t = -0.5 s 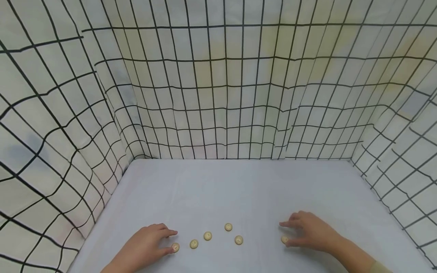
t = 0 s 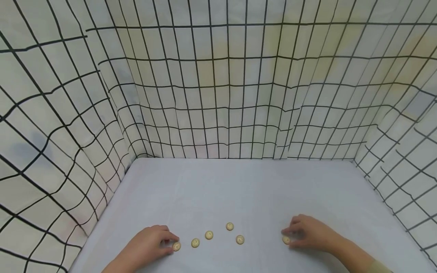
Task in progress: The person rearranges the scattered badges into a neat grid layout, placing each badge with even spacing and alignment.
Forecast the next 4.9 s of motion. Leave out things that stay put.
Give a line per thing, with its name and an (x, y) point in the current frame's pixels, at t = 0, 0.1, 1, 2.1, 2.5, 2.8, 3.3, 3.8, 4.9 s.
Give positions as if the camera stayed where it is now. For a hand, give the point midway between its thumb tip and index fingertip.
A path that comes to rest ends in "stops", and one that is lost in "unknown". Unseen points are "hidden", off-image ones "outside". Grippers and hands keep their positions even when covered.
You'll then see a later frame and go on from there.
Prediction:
round gold badge: (286, 240) (286, 240) (286, 238) (264, 212) (254, 202) (247, 193) (241, 182) stops
right hand: (276, 239) (276, 239) (276, 237) (254, 212) (245, 201) (238, 192) (231, 182) (229, 180) (237, 197)

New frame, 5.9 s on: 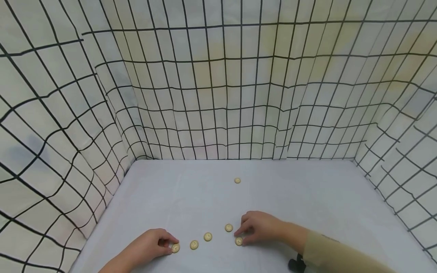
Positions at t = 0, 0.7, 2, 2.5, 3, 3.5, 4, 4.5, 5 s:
round gold badge: (239, 241) (240, 241) (259, 196) (257, 181) stops
right hand: (230, 239) (229, 241) (249, 197) (247, 180) (245, 179) (246, 179) (246, 182) (239, 201) (221, 224)

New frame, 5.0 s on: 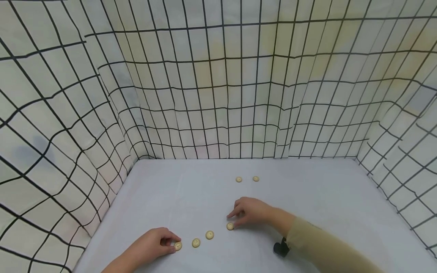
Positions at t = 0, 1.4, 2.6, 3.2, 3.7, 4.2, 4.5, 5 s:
round gold badge: (230, 226) (231, 225) (264, 194) (278, 179) (276, 178) stops
right hand: (223, 222) (223, 224) (256, 194) (269, 180) (267, 179) (265, 178) (265, 178) (261, 183)

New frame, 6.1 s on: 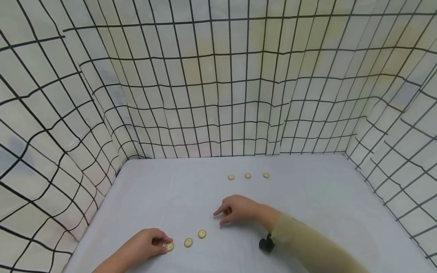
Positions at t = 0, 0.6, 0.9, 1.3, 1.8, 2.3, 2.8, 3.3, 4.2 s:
round gold badge: (202, 234) (202, 234) (201, 234) (203, 232) (209, 226) (230, 208) (260, 193) (269, 185) (269, 184)
right hand: (209, 220) (195, 232) (193, 234) (195, 233) (201, 225) (221, 209) (251, 193) (260, 186) (260, 185)

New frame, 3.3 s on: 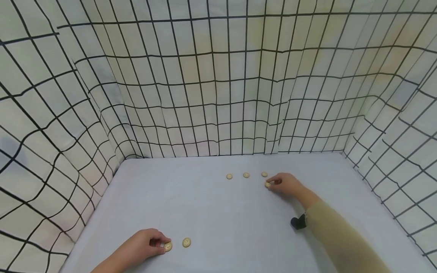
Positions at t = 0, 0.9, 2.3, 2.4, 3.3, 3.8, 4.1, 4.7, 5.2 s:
round gold badge: (186, 243) (186, 243) (186, 243) (186, 243) (186, 242) (186, 243) (186, 242) (199, 225) (223, 205)
right hand: (259, 185) (259, 184) (219, 208) (214, 211) (179, 239) (178, 243) (179, 241) (191, 225) (214, 206)

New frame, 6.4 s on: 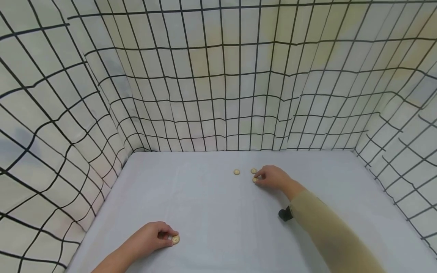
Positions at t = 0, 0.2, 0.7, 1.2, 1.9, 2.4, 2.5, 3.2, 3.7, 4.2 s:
round gold badge: (175, 239) (175, 239) (175, 239) (176, 239) (176, 239) (175, 239) (175, 239) (176, 237) (186, 222) (208, 198)
left hand: (169, 239) (168, 240) (168, 239) (168, 240) (169, 239) (169, 239) (169, 239) (169, 237) (180, 222) (201, 198)
right hand: (246, 181) (247, 181) (253, 176) (267, 179) stops

